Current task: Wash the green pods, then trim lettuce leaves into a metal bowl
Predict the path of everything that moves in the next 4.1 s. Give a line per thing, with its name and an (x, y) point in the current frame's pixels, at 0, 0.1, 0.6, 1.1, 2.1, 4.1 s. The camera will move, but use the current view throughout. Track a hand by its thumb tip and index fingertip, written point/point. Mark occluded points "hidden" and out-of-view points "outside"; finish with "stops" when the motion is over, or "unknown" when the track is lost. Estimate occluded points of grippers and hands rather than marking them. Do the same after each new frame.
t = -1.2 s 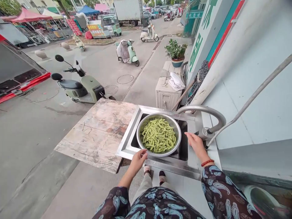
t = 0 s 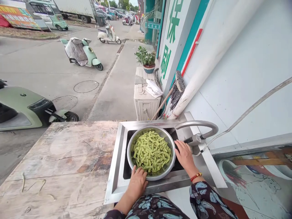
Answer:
left hand: (146, 181)/(148, 176) (147, 181)/(148, 176) (147, 182)/(148, 177) (146, 182)/(148, 177) (145, 183)/(147, 177) (158, 139)/(163, 140)
right hand: (177, 149)/(175, 142) (178, 148)/(177, 141) (184, 145)/(181, 144) (188, 142)/(186, 142) (186, 143)/(183, 144) (156, 142)/(157, 146)

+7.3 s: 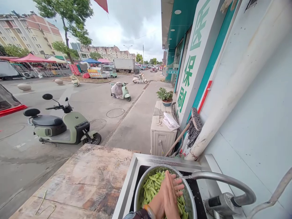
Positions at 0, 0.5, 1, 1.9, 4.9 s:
right hand: (166, 183)/(162, 184) (170, 184)/(164, 184) (169, 184)/(160, 178) (171, 185)/(164, 177) (173, 170)/(170, 167)

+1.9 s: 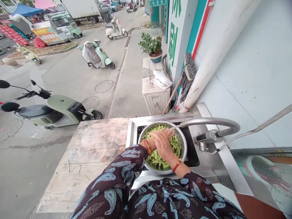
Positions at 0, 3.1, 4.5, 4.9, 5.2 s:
left hand: (164, 135)/(166, 128) (165, 134)/(174, 136) (174, 132)/(175, 132) (179, 133)/(176, 128) (181, 140)/(177, 128)
right hand: (160, 137)/(153, 132) (162, 126)/(159, 123) (170, 140)/(167, 129) (173, 139)/(169, 128) (174, 140)/(168, 130)

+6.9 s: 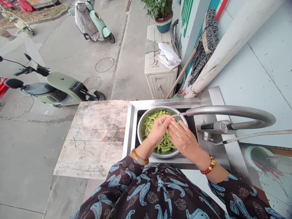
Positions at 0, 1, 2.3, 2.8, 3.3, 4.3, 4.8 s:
left hand: (173, 118)/(174, 122) (174, 127)/(175, 125) (178, 123)/(182, 122) (201, 142)/(194, 137) (192, 149)/(199, 134) (176, 137)/(180, 132) (164, 138)/(167, 130)
right hand: (172, 136)/(165, 127) (178, 137)/(167, 133) (172, 131)/(168, 130) unknown

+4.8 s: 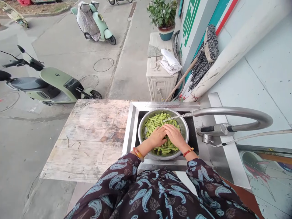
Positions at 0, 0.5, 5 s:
left hand: (166, 139)/(169, 131) (161, 123)/(157, 123) (161, 133)/(155, 126)
right hand: (166, 132)/(162, 128) (161, 124)/(165, 124) unknown

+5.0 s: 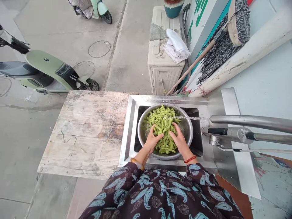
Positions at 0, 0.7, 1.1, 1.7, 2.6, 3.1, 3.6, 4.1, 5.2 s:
left hand: (163, 133)/(156, 124) (154, 130)/(153, 124) (153, 131)/(152, 125) (152, 131)/(150, 125) (160, 125)/(155, 118) (151, 127)/(151, 123) (154, 129)/(156, 124) (160, 125)/(157, 115) (157, 151)/(159, 129)

